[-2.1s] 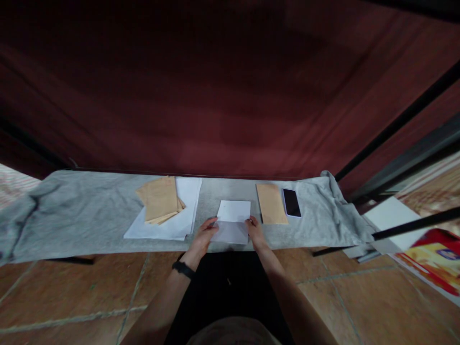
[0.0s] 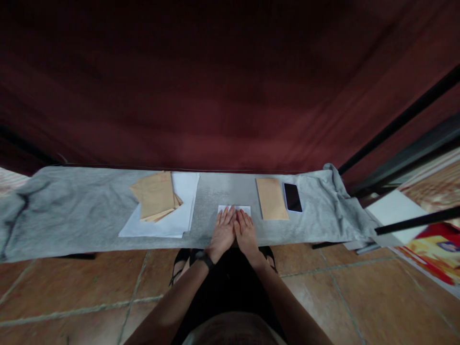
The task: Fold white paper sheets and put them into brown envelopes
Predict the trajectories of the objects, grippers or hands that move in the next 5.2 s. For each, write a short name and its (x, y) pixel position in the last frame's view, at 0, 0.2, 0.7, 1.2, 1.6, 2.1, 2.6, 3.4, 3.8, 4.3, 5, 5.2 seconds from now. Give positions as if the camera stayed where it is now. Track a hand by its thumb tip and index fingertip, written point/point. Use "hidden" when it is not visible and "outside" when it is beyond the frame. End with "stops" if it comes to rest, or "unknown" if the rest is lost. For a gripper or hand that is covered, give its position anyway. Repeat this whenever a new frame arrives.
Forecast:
left hand: (233, 225)/(237, 213) (235, 230)/(242, 215) (235, 238)/(233, 218) (238, 233)/(238, 218) (234, 220)/(234, 207) (230, 221)/(228, 208) (223, 229)/(225, 217) (217, 209)/(216, 212) (215, 220)/(214, 207) (238, 243)/(241, 226) (237, 245)/(239, 226) (236, 246)/(238, 226)
right hand: (237, 224)/(237, 212) (235, 225)/(237, 213) (241, 228)/(246, 214) (243, 229)/(247, 215) (244, 228)/(247, 215) (236, 220)/(241, 208) (243, 225)/(249, 211) (249, 223)/(246, 219) (247, 217)/(244, 216) (248, 215)/(247, 207) (239, 232)/(241, 218) (241, 233)/(244, 218)

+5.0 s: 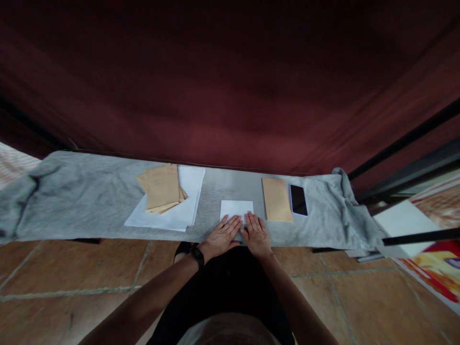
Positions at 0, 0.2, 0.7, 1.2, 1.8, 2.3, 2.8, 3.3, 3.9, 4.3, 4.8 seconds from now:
left hand: (240, 243)/(243, 225) (238, 244)/(241, 225) (240, 223)/(239, 208) (236, 217)/(240, 205) (229, 214)/(224, 201) (229, 211)/(224, 200) (231, 201)/(234, 202) (225, 222)/(233, 217) (235, 218)/(240, 206) (232, 217)/(231, 203) (250, 222)/(253, 214)
right hand: (243, 231)/(245, 216) (244, 231)/(248, 217) (245, 231)/(249, 217) (240, 215)/(238, 204) (242, 216)/(249, 204) (244, 229)/(252, 214) (248, 233)/(252, 219) (256, 229)/(257, 217) (237, 213)/(237, 204) (239, 220)/(244, 207) (244, 233)/(244, 221)

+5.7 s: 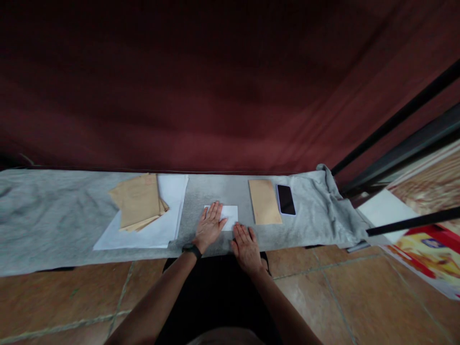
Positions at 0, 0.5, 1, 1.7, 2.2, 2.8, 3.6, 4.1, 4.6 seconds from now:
left hand: (225, 220)/(222, 206) (215, 224)/(216, 211) (215, 225)/(216, 212) (205, 227)/(203, 212) (220, 239)/(225, 223) (211, 238)/(206, 222) (222, 224)/(219, 210) (207, 221)/(204, 212) (214, 218)/(213, 216)
right hand: (233, 242)/(233, 227) (233, 236)/(232, 224) (222, 225)/(225, 211) (233, 226)/(238, 213) (226, 236)/(226, 223) (232, 239)/(235, 223) (232, 239)/(235, 224) (233, 238)/(235, 223) (227, 234)/(225, 219)

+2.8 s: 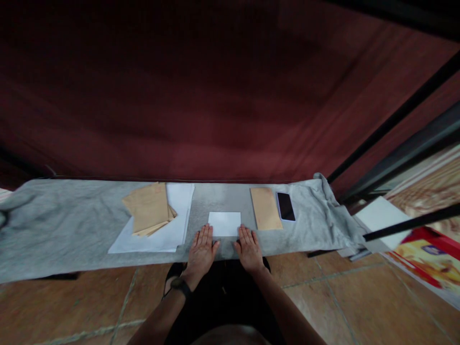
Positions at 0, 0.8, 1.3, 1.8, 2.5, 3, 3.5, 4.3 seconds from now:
left hand: (216, 243)/(212, 227) (227, 230)/(224, 216) (213, 226)/(210, 218) (221, 223)/(219, 221) (211, 230)/(209, 212) (212, 228)/(213, 215) (221, 240)/(224, 224) (213, 236)/(210, 223)
right hand: (237, 243)/(239, 228) (237, 243)/(239, 229) (237, 243)/(239, 229) (232, 239)/(230, 224) unknown

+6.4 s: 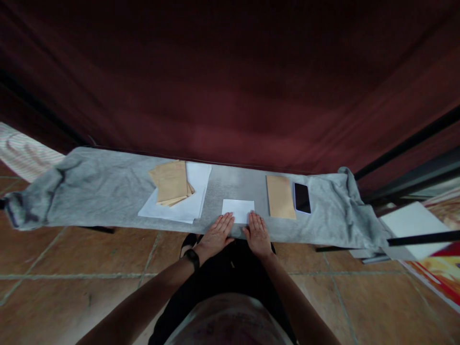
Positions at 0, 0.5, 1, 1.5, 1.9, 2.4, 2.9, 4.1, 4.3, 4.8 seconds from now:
left hand: (232, 238)/(235, 220) (229, 230)/(229, 213) (237, 220)/(235, 205) (234, 216)/(236, 203) (231, 215)/(229, 200) (225, 215)/(224, 202) (230, 232)/(232, 217) (228, 210)/(229, 210) (226, 201)/(225, 200) (225, 215)/(226, 202)
right hand: (245, 229)/(250, 215) (247, 230)/(251, 216) (250, 228)/(251, 214) (239, 214)/(240, 202) (246, 214)/(251, 202) (251, 216)/(256, 203) (240, 231)/(243, 217) (252, 218)/(248, 214) (253, 209)/(250, 209) (253, 205)/(252, 202)

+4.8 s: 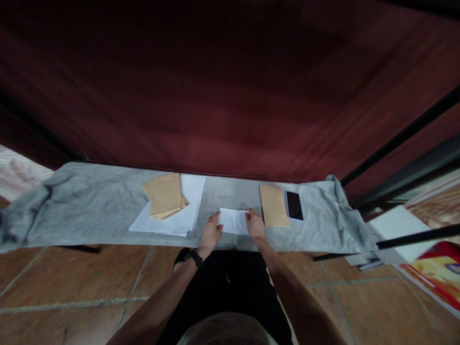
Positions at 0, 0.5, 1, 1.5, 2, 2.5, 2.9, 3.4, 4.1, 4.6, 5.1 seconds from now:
left hand: (220, 226)/(221, 213) (225, 227)/(228, 218) (233, 235)/(237, 221) (227, 233)/(228, 218) (235, 226)/(234, 213) (224, 223)/(221, 210) (215, 221)/(213, 208) (203, 221)/(202, 207) (235, 237)/(235, 222) (234, 241)/(234, 224) (228, 240)/(224, 222)
right hand: (248, 214)/(246, 212) (245, 215)/(244, 208) (236, 227)/(237, 216) (240, 228)/(244, 215) (242, 229)/(246, 216) (242, 228)/(246, 215) (241, 229)/(246, 216) (247, 212)/(250, 203) (235, 222)/(236, 211) (235, 228)/(237, 216) (241, 230)/(246, 217)

